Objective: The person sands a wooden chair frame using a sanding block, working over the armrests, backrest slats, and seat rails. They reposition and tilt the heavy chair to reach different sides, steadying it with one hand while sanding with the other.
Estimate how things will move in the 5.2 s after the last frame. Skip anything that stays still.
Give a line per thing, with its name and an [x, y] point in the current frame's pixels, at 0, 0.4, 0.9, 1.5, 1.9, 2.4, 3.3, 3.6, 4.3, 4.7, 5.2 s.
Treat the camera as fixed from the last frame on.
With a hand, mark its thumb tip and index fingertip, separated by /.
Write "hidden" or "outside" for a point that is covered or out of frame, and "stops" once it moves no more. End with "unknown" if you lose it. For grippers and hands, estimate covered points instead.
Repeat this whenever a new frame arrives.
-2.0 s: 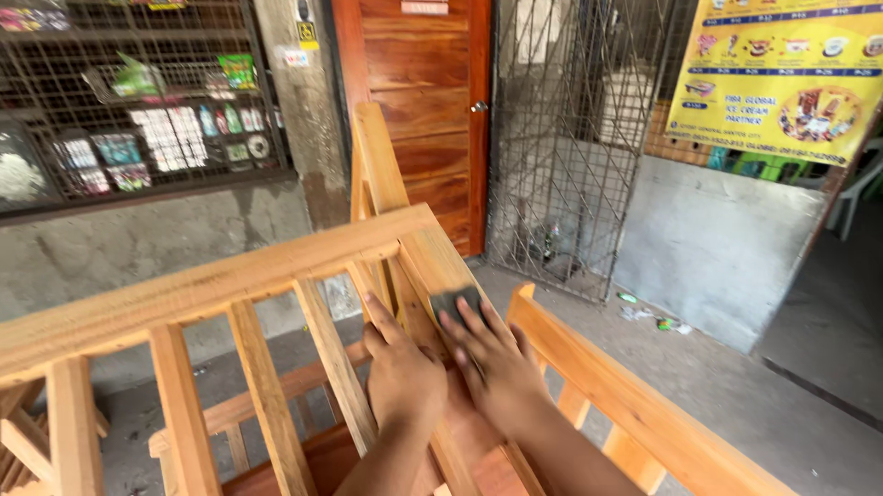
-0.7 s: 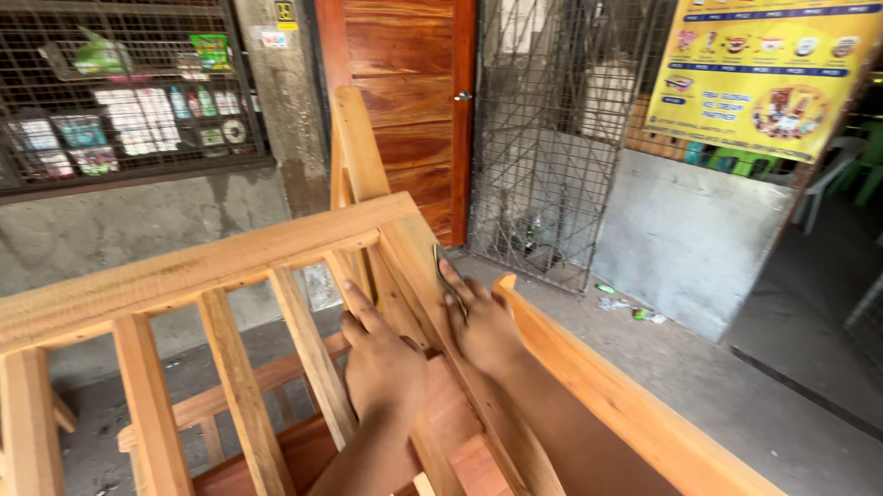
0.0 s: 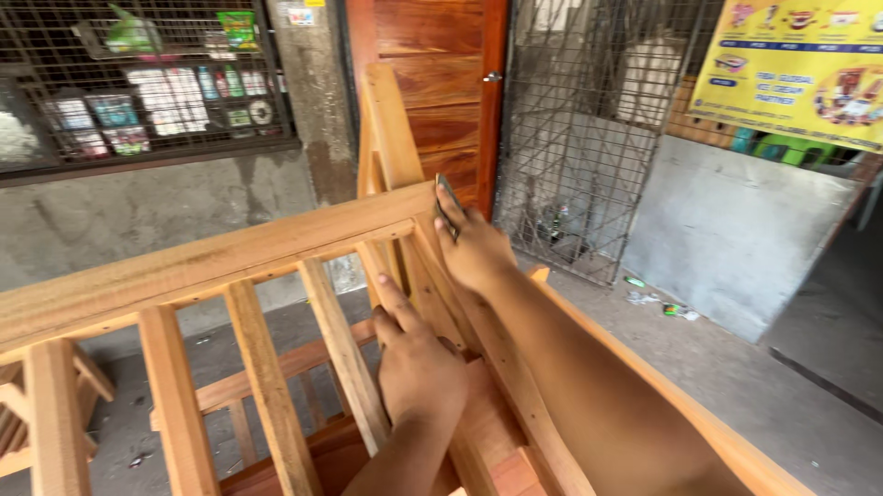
dark gray sanding block: [446, 203] [490, 285] [482, 310] [533, 411] [514, 384] [527, 412] [516, 411] [522, 427] [500, 376] [516, 407] [521, 418]
left hand: [442, 342]/[372, 281] [438, 343]/[370, 278] [432, 337]/[367, 280] [425, 344]/[367, 279] [429, 340]/[371, 279] [428, 341]/[370, 280] [434, 342]/[367, 280] [429, 343]/[367, 281] stops
right hand: [429, 211]/[434, 169] [488, 308]/[484, 261] [469, 356]/[457, 303] [530, 472]/[502, 421] [499, 443]/[490, 389] [512, 459]/[496, 408] [512, 471]/[498, 417] outside/[505, 447] [488, 426]/[478, 380] [509, 459]/[495, 414] [516, 476]/[501, 426]

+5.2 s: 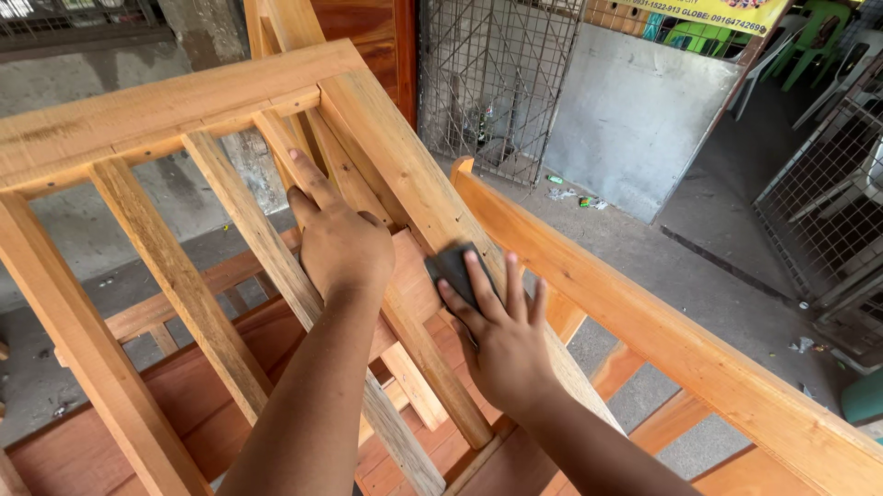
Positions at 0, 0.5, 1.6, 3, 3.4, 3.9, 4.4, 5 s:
dark gray sanding block: [459, 274] [478, 304] [569, 410] [540, 340] [537, 349] [538, 345] [542, 361] [540, 341]
left hand: [358, 216]/[284, 154] [359, 218]/[282, 154] [472, 350]/[447, 307] [506, 407]/[480, 394] [501, 399]/[474, 395] [496, 395]/[467, 398] [493, 392]/[464, 402] [488, 391]/[460, 396]
right hand: [458, 323]/[442, 284] [482, 353]/[462, 308] [578, 462]/[556, 417] [519, 383]/[536, 335] [514, 385]/[528, 334] [515, 379]/[521, 326] [526, 408]/[522, 355] [532, 384]/[529, 335]

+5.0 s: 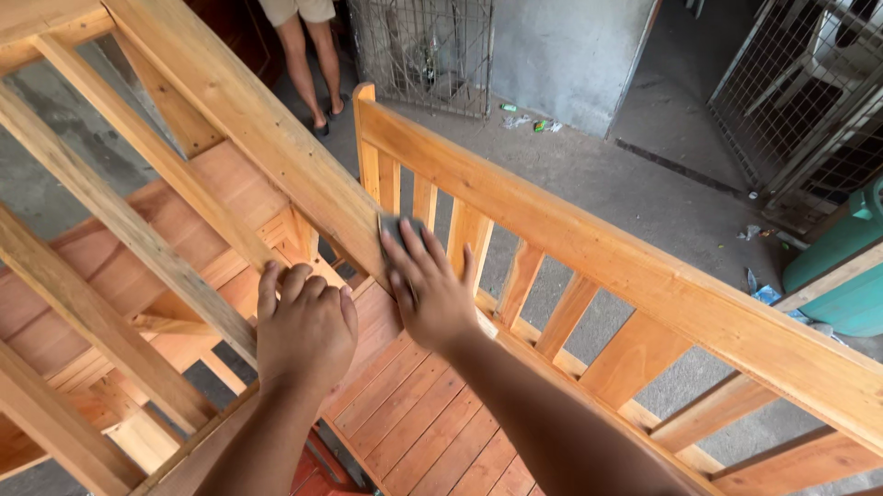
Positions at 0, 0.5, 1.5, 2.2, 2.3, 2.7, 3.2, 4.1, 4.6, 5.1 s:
dark gray sanding block: [397, 240] [415, 256] [419, 243] [459, 289] [480, 316] [444, 304] [471, 332] [455, 327] [460, 347] [448, 336]
right hand: [394, 280]/[384, 235] [414, 286]/[408, 241] [413, 249]/[408, 222] [445, 291]/[451, 273] [465, 311]/[466, 281] [440, 354]/[425, 308] [456, 371]/[445, 331] [458, 381]/[442, 341] stops

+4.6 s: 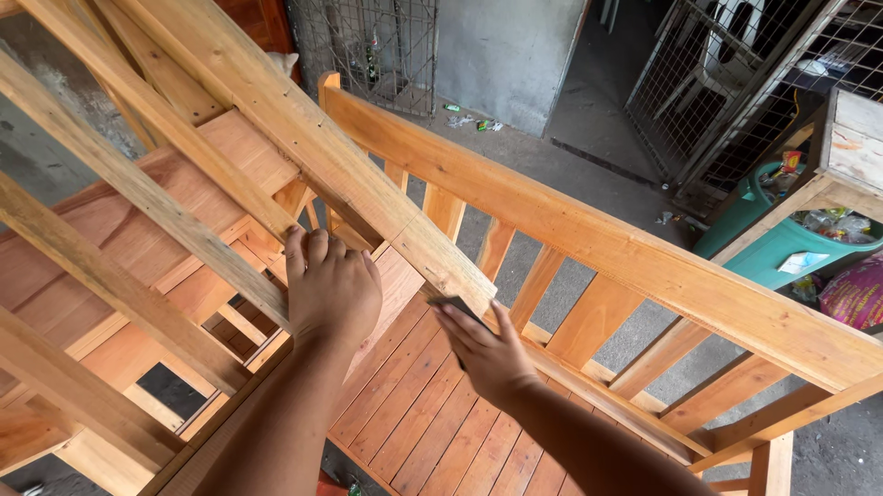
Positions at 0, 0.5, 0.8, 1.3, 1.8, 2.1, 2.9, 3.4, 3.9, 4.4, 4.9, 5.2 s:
dark gray sanding block: [457, 316] [445, 307] [452, 319] [436, 304] [442, 300] [441, 298] [507, 257] [368, 169] [411, 213] [454, 256] [409, 212] [469, 264]
right hand: [455, 355]/[440, 318] [453, 351]/[440, 315] [444, 349]/[438, 317] [448, 349]/[443, 319] [445, 347]/[432, 313] [441, 341]/[429, 304] [505, 290]/[504, 247] [362, 209]/[352, 163] [402, 248]/[389, 206] [446, 260]/[441, 242] [398, 207]/[400, 212] [444, 264]/[446, 255]

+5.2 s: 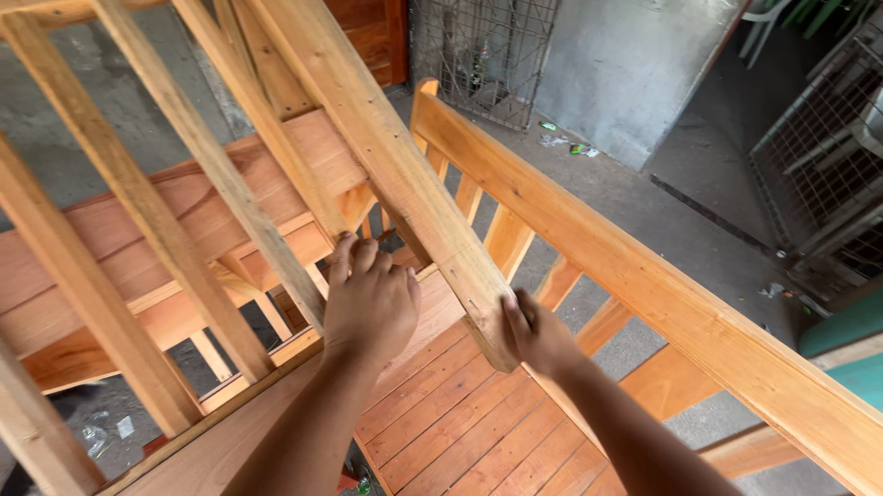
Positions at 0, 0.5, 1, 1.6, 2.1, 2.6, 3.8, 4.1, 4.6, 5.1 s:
dark gray sanding block: [521, 306] [525, 311] [502, 285] [511, 311] [490, 315] [485, 329] [485, 387] [470, 385] [454, 343] hidden
left hand: [410, 269]/[389, 282] [411, 269]/[388, 285] [410, 269]/[388, 282] [408, 268]/[387, 280] [407, 266]/[387, 278] [407, 265]/[386, 277] [464, 400]/[430, 337] [456, 385]/[453, 367] [443, 326]/[456, 322] [456, 304]/[487, 291]
right hand: [493, 300]/[500, 288] [509, 301]/[506, 295] [485, 269]/[490, 272] [483, 347]/[483, 298] [467, 368]/[463, 320] [473, 375]/[469, 336] [494, 375]/[484, 382] [486, 355]/[480, 361] [493, 278]/[496, 294] [497, 281]/[514, 258]

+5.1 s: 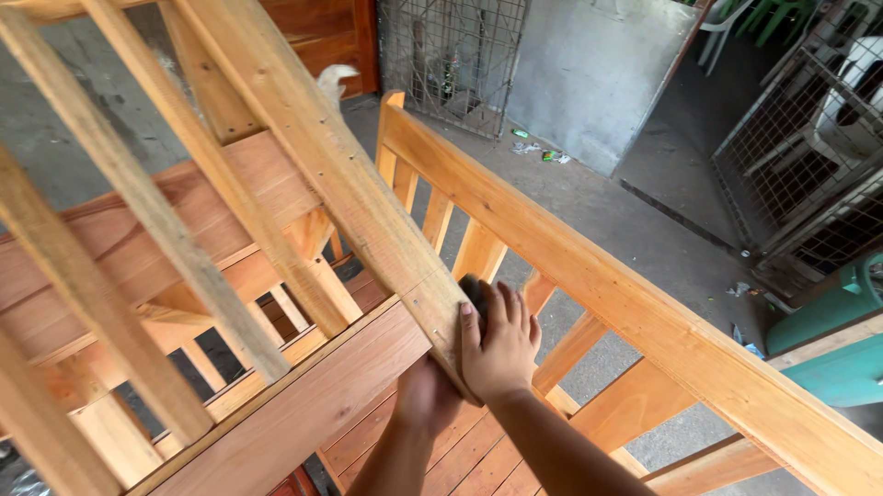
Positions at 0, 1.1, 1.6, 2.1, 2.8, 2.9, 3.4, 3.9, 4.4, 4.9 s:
dark gray sanding block: hidden [428, 364] [434, 383] [429, 407] [449, 316] [482, 344] [406, 262] [267, 64] [249, 33] [376, 247]
left hand: [427, 331]/[459, 314] [410, 358]/[433, 344] [412, 353]/[434, 338] [433, 422]/[429, 389] [471, 369]/[471, 330] [501, 394]/[507, 355] [416, 313]/[411, 279] [305, 91]/[308, 57] [301, 62]/[294, 31] [418, 274]/[407, 243]
right hand: [467, 306]/[485, 280] [468, 333]/[479, 294] [474, 372]/[484, 324] [475, 376]/[482, 329] [525, 360]/[531, 326] [525, 352]/[530, 318] [470, 261]/[468, 232] [390, 162]/[389, 149] [408, 170]/[403, 179] [442, 240]/[434, 231]

